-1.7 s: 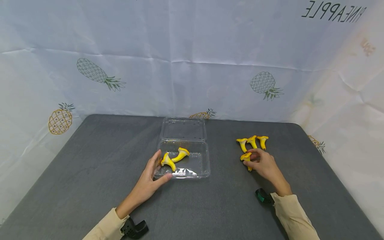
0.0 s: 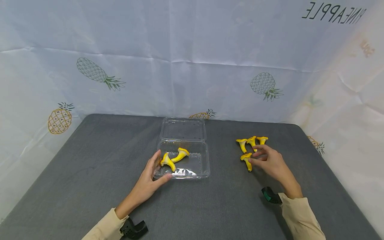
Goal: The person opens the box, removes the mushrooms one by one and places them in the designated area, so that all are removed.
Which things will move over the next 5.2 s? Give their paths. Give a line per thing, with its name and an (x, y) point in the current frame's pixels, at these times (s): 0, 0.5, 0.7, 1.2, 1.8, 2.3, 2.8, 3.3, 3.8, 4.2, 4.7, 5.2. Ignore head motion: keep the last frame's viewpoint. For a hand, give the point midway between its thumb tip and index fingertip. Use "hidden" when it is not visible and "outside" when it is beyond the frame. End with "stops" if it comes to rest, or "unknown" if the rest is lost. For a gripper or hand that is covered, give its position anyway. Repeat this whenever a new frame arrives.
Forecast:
right hand: (251, 155) (248, 154) (246, 155) (236, 159) (223, 161) (211, 160) (199, 160) (190, 158) (185, 155) stops

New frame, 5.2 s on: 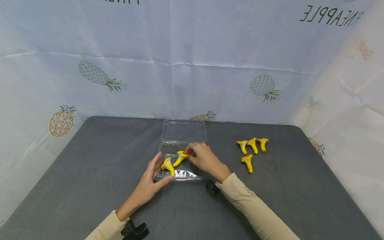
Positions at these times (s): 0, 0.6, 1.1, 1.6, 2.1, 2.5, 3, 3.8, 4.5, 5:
yellow chanterelle mushroom: (181, 157) (182, 159) (183, 160) (182, 159) (181, 158) (185, 157) (190, 157) (207, 156) (227, 159) (239, 157)
right hand: (186, 158) (181, 161) (183, 162) (180, 161) (177, 161) (180, 160) (184, 160) (203, 158) (224, 160) (236, 157)

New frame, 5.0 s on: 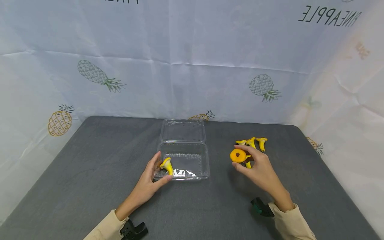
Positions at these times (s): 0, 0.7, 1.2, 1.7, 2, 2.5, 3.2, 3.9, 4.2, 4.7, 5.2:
yellow chanterelle mushroom: (238, 156) (255, 151) (258, 152) (259, 153) (260, 154) (259, 157) (259, 159) stops
right hand: (235, 157) (253, 151) (257, 151) (260, 151) (261, 151) (260, 154) (260, 156) stops

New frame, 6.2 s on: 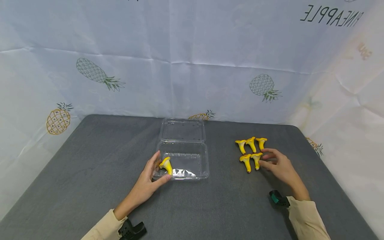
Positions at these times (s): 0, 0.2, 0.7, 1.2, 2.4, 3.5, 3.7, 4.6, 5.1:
right hand: (262, 157) (263, 156) (258, 155) (252, 155) (234, 160) (209, 157) (202, 157) (181, 162) (173, 163)

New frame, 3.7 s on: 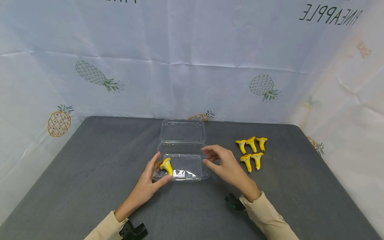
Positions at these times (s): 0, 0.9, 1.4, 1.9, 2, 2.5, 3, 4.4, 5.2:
yellow chanterelle mushroom: (167, 166) (167, 166) (167, 166) (167, 166) (167, 166) (166, 166) (166, 166) (176, 159) (187, 155)
right hand: (202, 158) (181, 163) (173, 164) (166, 165) (165, 165) (163, 168) (164, 167) (170, 162) (182, 157)

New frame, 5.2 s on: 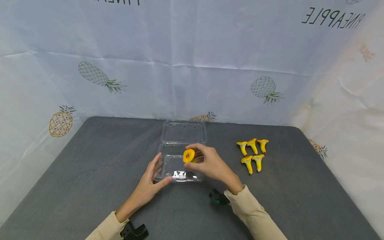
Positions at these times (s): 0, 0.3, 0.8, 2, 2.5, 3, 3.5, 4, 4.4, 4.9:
yellow chanterelle mushroom: (189, 157) (193, 156) (205, 154) (230, 155) (244, 152) (254, 151) (263, 153) (268, 153) (271, 155) (272, 157)
right hand: (184, 159) (189, 158) (201, 155) (228, 156) (242, 152) (253, 151) (262, 150) (266, 150) (269, 150) (269, 154)

